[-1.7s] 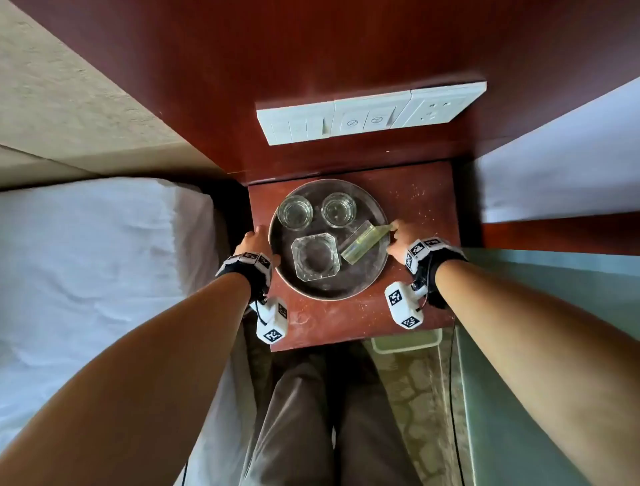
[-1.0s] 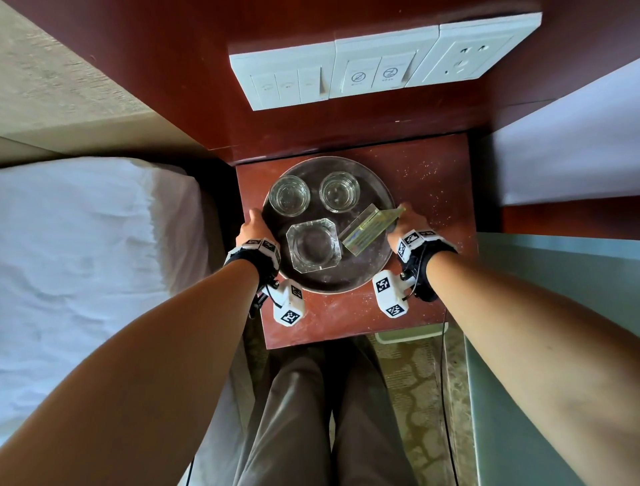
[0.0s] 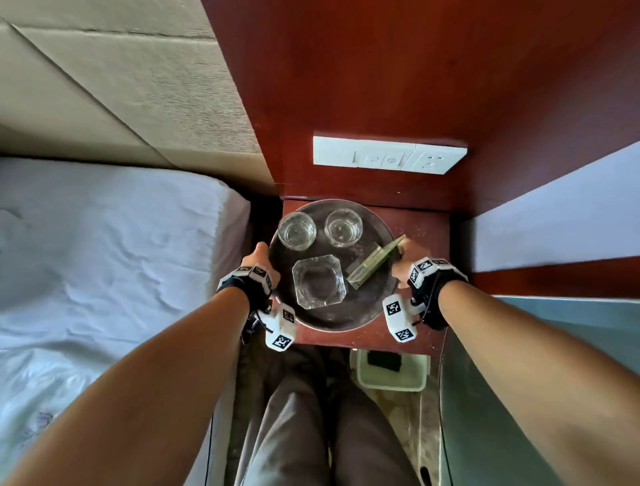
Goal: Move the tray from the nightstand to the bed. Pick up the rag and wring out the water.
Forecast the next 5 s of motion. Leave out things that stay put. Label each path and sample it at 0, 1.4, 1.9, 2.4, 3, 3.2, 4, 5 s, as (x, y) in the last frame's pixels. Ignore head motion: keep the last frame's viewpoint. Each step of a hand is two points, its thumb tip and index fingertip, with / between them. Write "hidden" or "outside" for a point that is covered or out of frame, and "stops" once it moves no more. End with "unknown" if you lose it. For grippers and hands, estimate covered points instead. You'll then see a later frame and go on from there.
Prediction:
round metal tray with glassware and a card stand: (335, 265) outside outside outside (41, 474) (46, 468) (35, 484) (35, 484)
left hand: (273, 279)/(274, 262) outside outside outside outside outside outside (325, 435)/(312, 392)
right hand: (392, 267)/(391, 262) (55, 407)/(51, 391) outside (8, 447)/(14, 434) (47, 425)/(55, 409) (53, 423)/(60, 405) outside (367, 445)/(368, 399)

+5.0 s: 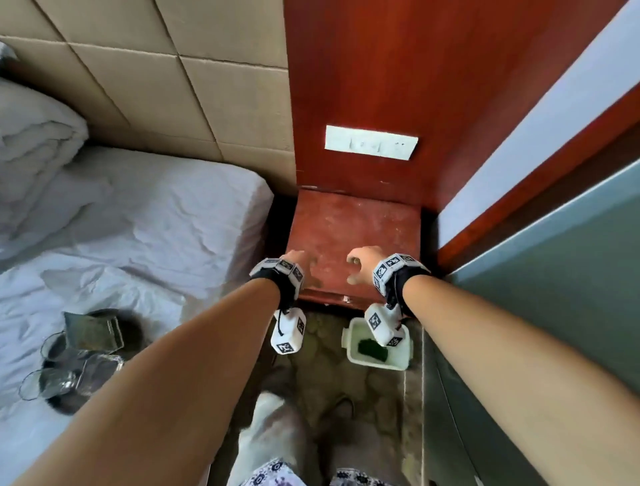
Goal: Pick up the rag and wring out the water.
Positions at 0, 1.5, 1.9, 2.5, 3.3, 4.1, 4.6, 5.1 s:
green rag: (373, 350) (373, 350) (375, 348) (374, 351) (397, 349) (377, 284) (360, 243) (362, 230)
left hand: (321, 280)/(314, 263) (371, 351)/(374, 335) (367, 351)/(368, 340) (367, 347)/(367, 346) (386, 344)/(387, 333) (362, 280)/(359, 278) (358, 233)/(353, 237) (359, 231)/(358, 228)
right hand: (347, 279)/(350, 261) (388, 359)/(392, 348) (380, 359)/(383, 345) (377, 357)/(382, 359) (411, 354)/(416, 351) (400, 295)/(393, 289) (368, 241)/(363, 243) (361, 223)/(366, 225)

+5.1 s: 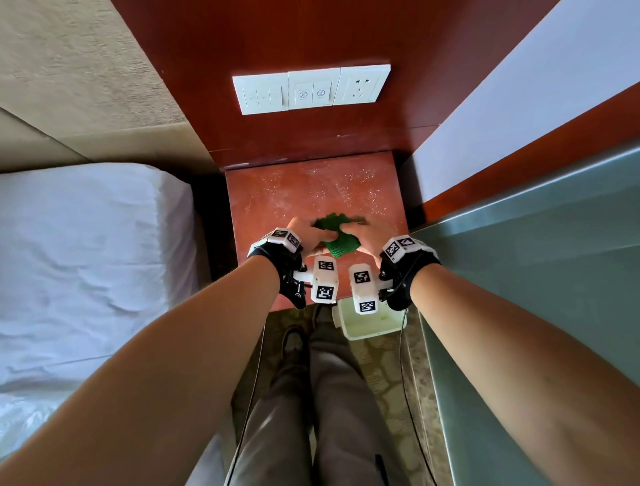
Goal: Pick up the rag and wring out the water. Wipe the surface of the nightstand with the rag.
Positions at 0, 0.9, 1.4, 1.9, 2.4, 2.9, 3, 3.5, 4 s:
green rag: (339, 233) (389, 189) (389, 165) (382, 158) (380, 191) (396, 153) (392, 151) (370, 181) (393, 157)
left hand: (336, 239)/(332, 229) (340, 192)/(323, 175) (334, 206)/(309, 165) (332, 216)/(312, 169) stops
right hand: (338, 230)/(343, 226) (389, 189)/(390, 184) (395, 173)/(395, 161) (391, 165)/(385, 153) (391, 197)/(381, 188) (401, 163)/(402, 161) (395, 160)/(397, 159) (379, 188)/(370, 178) (396, 168)/(396, 166)

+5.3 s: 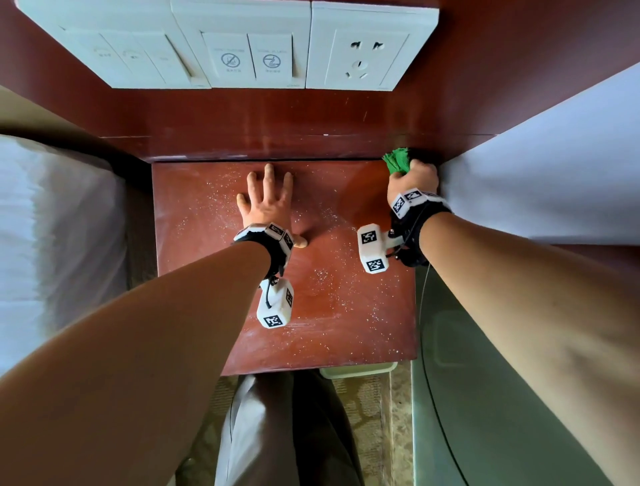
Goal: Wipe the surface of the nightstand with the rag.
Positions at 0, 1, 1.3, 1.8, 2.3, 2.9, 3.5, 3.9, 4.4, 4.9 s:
green rag: (397, 161) (368, 166) (333, 208) (371, 164) (336, 244) (358, 232) (365, 188) (351, 165) (313, 186) (341, 176)
left hand: (305, 247)/(286, 173) (305, 247)/(286, 173) (305, 246)/(285, 172) (305, 246)/(286, 173) (306, 247)/(286, 173) (305, 247)/(286, 173) (265, 245)/(239, 168) (259, 249)/(237, 170) stops
right hand: (404, 173)/(410, 172) (377, 184)/(374, 171) (349, 213)/(330, 199) (379, 175)/(377, 170) (345, 245)/(333, 238) (367, 236)/(359, 222) (363, 195)/(365, 201) (359, 173)/(367, 160) (323, 194)/(318, 180) (346, 185)/(350, 178)

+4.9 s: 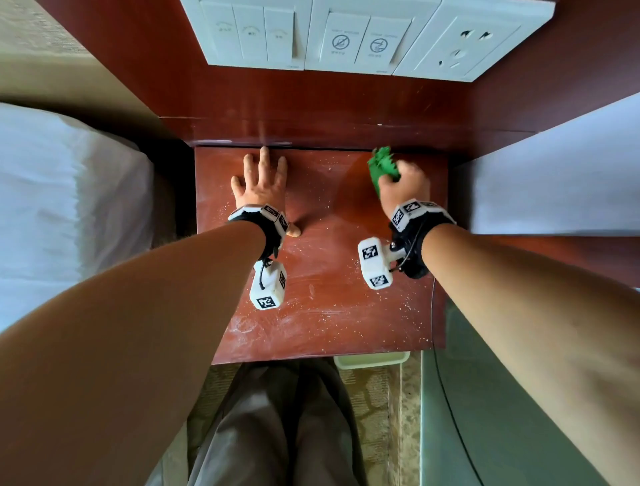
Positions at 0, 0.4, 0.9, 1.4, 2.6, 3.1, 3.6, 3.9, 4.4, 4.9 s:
green rag: (382, 167) (373, 155) (336, 171) (337, 195) (312, 227) (352, 156) (318, 153) (289, 181) (313, 170) (286, 155)
left hand: (297, 237)/(280, 157) (296, 237)/(279, 158) (296, 238)/(279, 158) (297, 237)/(279, 157) (298, 235)/(278, 158) (262, 241)/(235, 160) (256, 243)/(235, 163) stops
right hand: (388, 176)/(390, 170) (378, 166)/(381, 164) (350, 181)/(337, 166) (346, 203)/(339, 188) (324, 224)/(304, 220) (358, 164)/(363, 150) (326, 166)/(327, 162) (305, 189)/(287, 175) (320, 178)/(317, 165) (297, 170)/(295, 163)

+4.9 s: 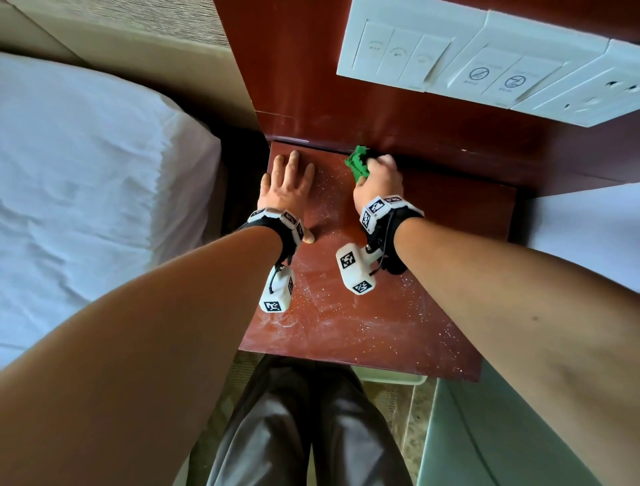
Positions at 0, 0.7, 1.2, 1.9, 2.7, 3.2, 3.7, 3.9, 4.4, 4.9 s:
green rag: (358, 163) (336, 223) (375, 172) (308, 199) (317, 182) (325, 179) (321, 180) (304, 180) (299, 193) (302, 173)
left hand: (310, 243)/(307, 163) (312, 243)/(309, 162) (306, 240)/(297, 155) (287, 238)/(284, 154) (301, 206)/(308, 150) (311, 173)/(332, 158) (307, 164)/(321, 163) (290, 165)/(303, 163) (280, 195)/(298, 176) (287, 162)/(303, 156)
right hand: (366, 180)/(365, 173) (345, 227)/(332, 214) (384, 189)/(385, 171) (323, 204)/(306, 194) (314, 197)/(328, 166) (345, 208)/(355, 176) (337, 216)/(351, 174) stops

